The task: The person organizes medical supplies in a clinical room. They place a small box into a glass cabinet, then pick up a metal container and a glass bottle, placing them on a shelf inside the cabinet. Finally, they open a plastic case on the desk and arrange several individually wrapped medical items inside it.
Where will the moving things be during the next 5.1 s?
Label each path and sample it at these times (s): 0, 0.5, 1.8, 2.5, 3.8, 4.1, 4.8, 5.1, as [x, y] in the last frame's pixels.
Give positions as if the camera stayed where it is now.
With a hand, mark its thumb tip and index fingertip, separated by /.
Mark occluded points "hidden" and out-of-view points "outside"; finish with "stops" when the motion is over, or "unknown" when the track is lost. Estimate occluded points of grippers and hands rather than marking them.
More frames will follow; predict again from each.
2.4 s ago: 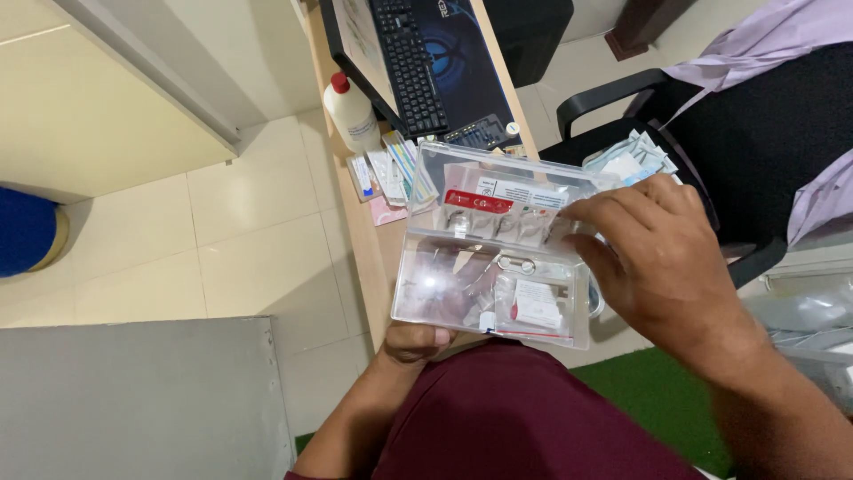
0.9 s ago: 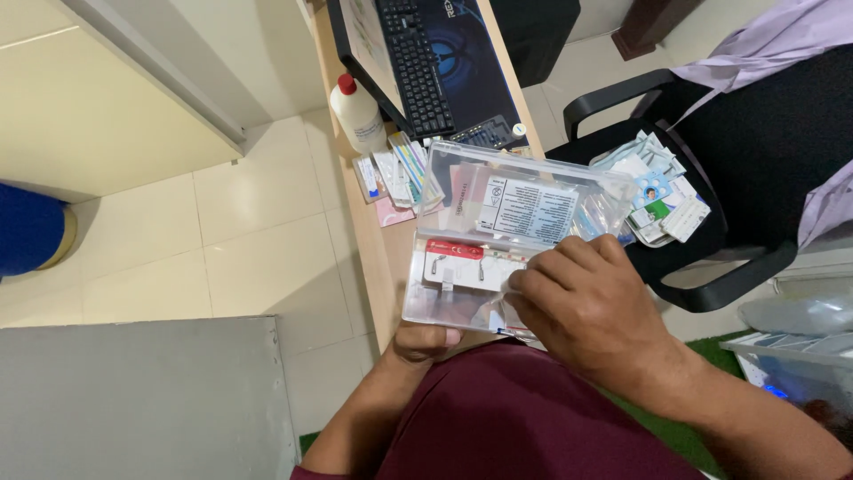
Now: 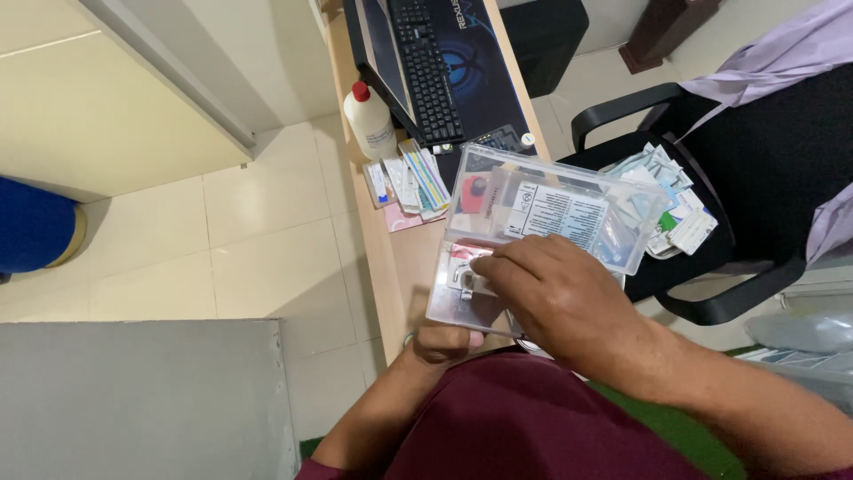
clear plastic hinged case: [533, 240] [526, 254] [517, 240] [518, 239] [506, 259] [503, 274] [486, 260] [510, 265]
red and white wrapped packet: [467, 268] [498, 274] [470, 253] [465, 247] [453, 236] hidden hidden hidden
clear packet with pale blue printed label: [557, 216] [537, 215] [499, 284] [490, 283] [480, 274] [476, 288] [469, 259] [484, 281]
left hand: [466, 343]/[491, 241] [467, 338]/[488, 231] [461, 333]/[477, 240] [456, 325]/[462, 218] [439, 316]/[452, 227] [443, 333]/[436, 213] [434, 315]/[428, 204] [453, 318]/[445, 211]
right hand: [508, 292]/[479, 262] [557, 239]/[570, 204] [541, 299]/[530, 279] [562, 327]/[553, 268] [612, 247]/[668, 212] [627, 285]/[682, 245] [586, 282]/[588, 275] [581, 248]/[625, 183]

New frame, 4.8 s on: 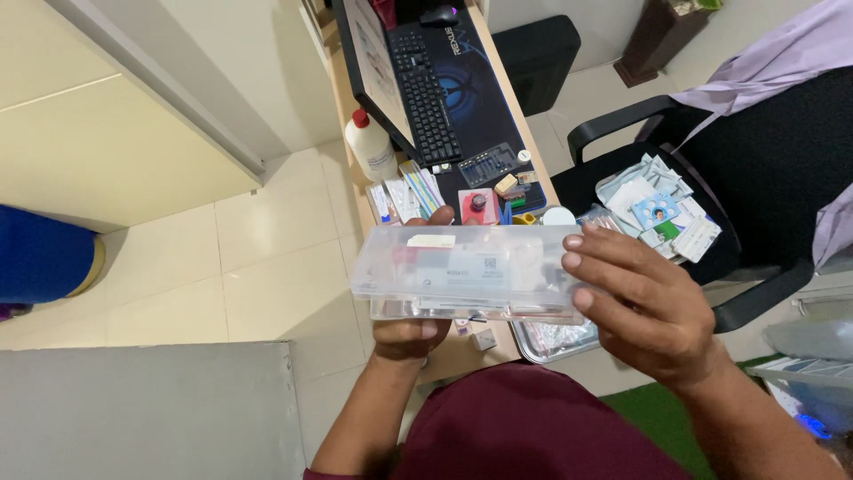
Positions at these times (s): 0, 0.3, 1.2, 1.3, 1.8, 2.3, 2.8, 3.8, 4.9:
clear plastic hinged case: [480, 272] [503, 277] [492, 271] [492, 271] [526, 249] [526, 255] [525, 252] [545, 258] [539, 256]
red and white wrapped packet: hidden hidden hidden hidden hidden [454, 246] [456, 242] [466, 256] [482, 252]
clear packet with pale blue printed label: [464, 272] [479, 292] [471, 277] [474, 273] [509, 249] [510, 261] [513, 258] [518, 287] [514, 285]
left hand: [431, 327]/[424, 220] [450, 329]/[440, 226] [449, 328]/[432, 224] [448, 329]/[431, 224] [386, 266]/[440, 213] [444, 273]/[451, 222] [453, 284]/[447, 216] [465, 274]/[452, 224] [462, 239]/[465, 227]
right hand: [578, 290]/[577, 283] [572, 258]/[608, 193] [598, 283]/[554, 262] [573, 293]/[545, 270] [611, 263]/[589, 237] [588, 289]/[578, 254] [582, 289]/[574, 249] [650, 236]/[611, 241] [629, 243]/[610, 235]

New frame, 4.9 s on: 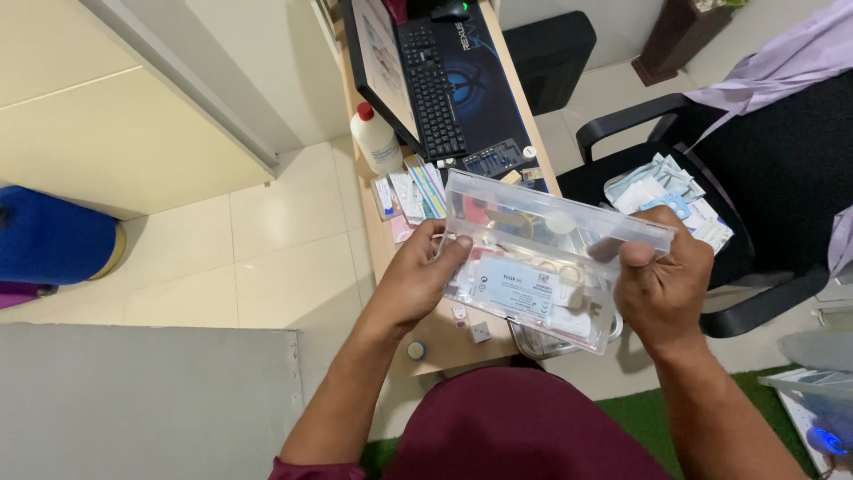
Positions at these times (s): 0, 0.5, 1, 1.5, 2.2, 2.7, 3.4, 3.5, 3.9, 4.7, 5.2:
clear plastic hinged case: [540, 261] [533, 258] [527, 243] [503, 237] [510, 226] [510, 218] [501, 215] [501, 215] [498, 223] [498, 237] [498, 230]
red and white wrapped packet: [482, 255] [469, 251] [461, 247] [450, 252] hidden hidden [440, 248] [442, 248] [438, 251] [428, 229] [431, 226]
clear packet with pale blue printed label: [513, 289] [507, 286] [503, 276] [492, 269] hidden hidden [496, 245] [498, 244] [491, 248] [485, 238] [489, 233]
left hand: [463, 241]/[468, 229] [452, 224]/[461, 230] [445, 232]/[456, 223] [431, 237]/[440, 226] [437, 249]/[446, 229] [434, 244]/[443, 218] [391, 216]/[436, 205] [391, 217]/[435, 205] [385, 214]/[440, 202] [425, 244]/[427, 202] [452, 254]/[427, 193]
right hand: [628, 251]/[614, 243] [617, 258]/[601, 243] [614, 224]/[596, 229] [577, 182]/[566, 195] [462, 251]/[444, 242] [463, 248]/[451, 236] [617, 177]/[625, 152] [649, 143]/[622, 132] [606, 150]/[537, 195] [602, 248]/[548, 199] [555, 243]/[563, 190]

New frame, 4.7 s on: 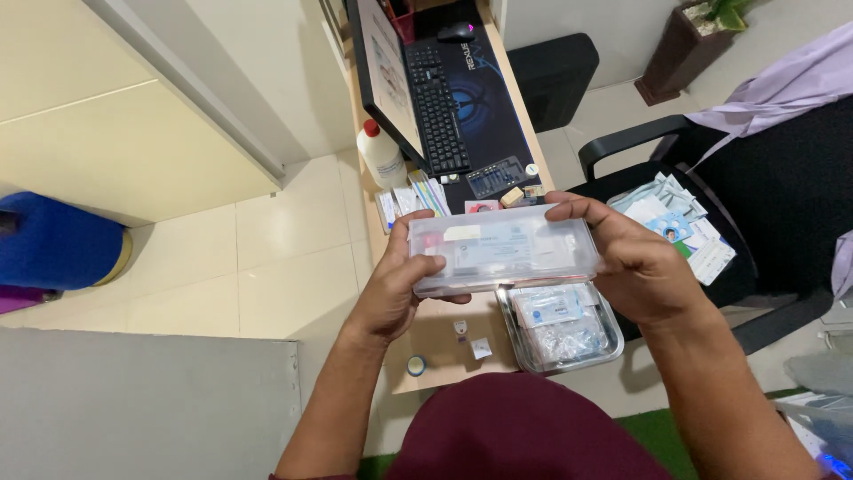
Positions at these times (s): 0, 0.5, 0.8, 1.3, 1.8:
clear plastic hinged case: [504, 251] [504, 243] [499, 245] [497, 242] [492, 265]
left hand: [431, 256]/[433, 214] [458, 266]/[434, 205] [466, 275]/[432, 207] [463, 283]/[415, 199] [407, 253]/[426, 230]
right hand: [607, 263]/[554, 214] [560, 257]/[568, 205] [551, 259]/[563, 206] [552, 263]/[562, 207] [546, 276]/[548, 230]

